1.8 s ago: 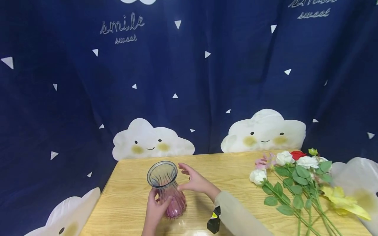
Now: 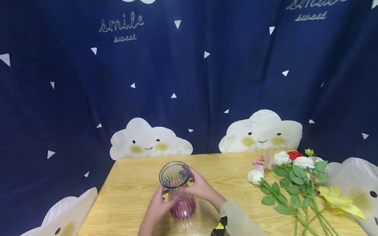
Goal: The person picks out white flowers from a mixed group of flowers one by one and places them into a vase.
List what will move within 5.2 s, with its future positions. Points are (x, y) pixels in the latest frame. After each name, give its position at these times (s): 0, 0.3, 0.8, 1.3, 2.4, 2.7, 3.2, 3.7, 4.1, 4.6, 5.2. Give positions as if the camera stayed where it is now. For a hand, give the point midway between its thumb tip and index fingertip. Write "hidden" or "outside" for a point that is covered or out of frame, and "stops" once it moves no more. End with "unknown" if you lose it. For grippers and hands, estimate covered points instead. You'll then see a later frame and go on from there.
purple and gray ribbed glass vase: (180, 191) (186, 191) (190, 190) stops
white rose with shorter leafy stem: (276, 195) (276, 195) (276, 195) (276, 195) (283, 194) (285, 196) (283, 190) (282, 177) (279, 172) (271, 154) (238, 135)
left hand: (177, 188) (183, 187) (187, 187) stops
right hand: (183, 177) (189, 176) (202, 175) (230, 178) (303, 218) (305, 220) (303, 214) (299, 203) (295, 195) (275, 174) (243, 156)

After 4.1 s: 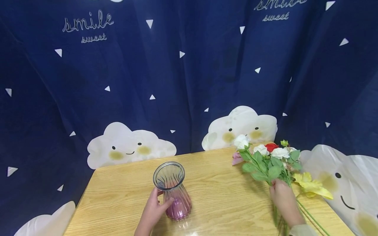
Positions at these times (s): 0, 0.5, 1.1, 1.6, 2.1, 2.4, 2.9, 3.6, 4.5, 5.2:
white rose with shorter leafy stem: (258, 165) (249, 148) (216, 132) (196, 129) (182, 124) (172, 125) (155, 129) (150, 134) (161, 132) (164, 144)
right hand: (274, 185) (254, 167) (224, 153) (205, 148) (192, 146) (183, 147) (171, 150) (168, 150) (172, 158) (175, 168)

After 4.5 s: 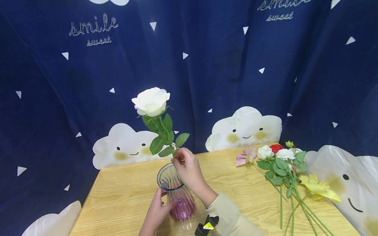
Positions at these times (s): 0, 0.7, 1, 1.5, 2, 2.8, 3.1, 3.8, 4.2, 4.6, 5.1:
white rose with shorter leafy stem: (165, 132) (168, 145) (162, 166) (160, 175) stops
right hand: (175, 159) (178, 168) (181, 169) (189, 166) (201, 165) (221, 170) (230, 172) (254, 175) (269, 180) (287, 185) (300, 196)

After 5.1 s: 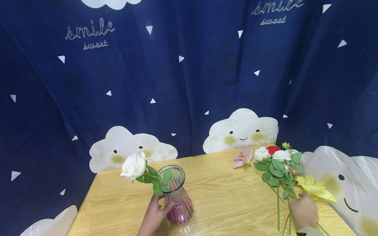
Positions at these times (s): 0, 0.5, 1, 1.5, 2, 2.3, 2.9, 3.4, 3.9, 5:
white rose with long leafy stem: (275, 171) (275, 171) (276, 171) (277, 165) (273, 158) (268, 151) (261, 138) (251, 133) (241, 129) (220, 127)
right hand: (297, 197) (297, 201) (297, 199) (293, 192) (292, 186) (289, 180) (277, 167) (262, 161) (249, 156) (228, 153)

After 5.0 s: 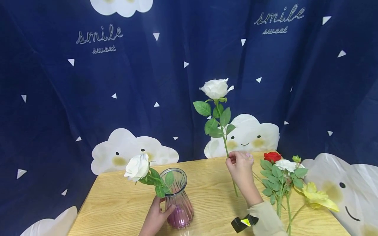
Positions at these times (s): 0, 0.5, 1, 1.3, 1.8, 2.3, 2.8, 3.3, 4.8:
white rose with long leafy stem: (223, 130) (206, 127) (194, 127) (187, 127) (178, 126) (174, 125) (176, 124) (183, 125) (169, 155)
right hand: (230, 157) (217, 156) (206, 155) (200, 156) (191, 156) (185, 156) (183, 155) (183, 159) (194, 168)

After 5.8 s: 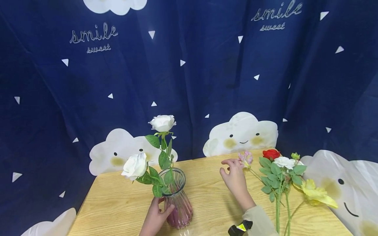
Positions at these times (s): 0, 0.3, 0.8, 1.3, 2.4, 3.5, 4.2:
white flower with green bud: (282, 179) (282, 179) (282, 179) (282, 179) (282, 179) (285, 176) (275, 151)
right hand: (223, 166) (229, 168) (242, 169) (250, 174) unknown

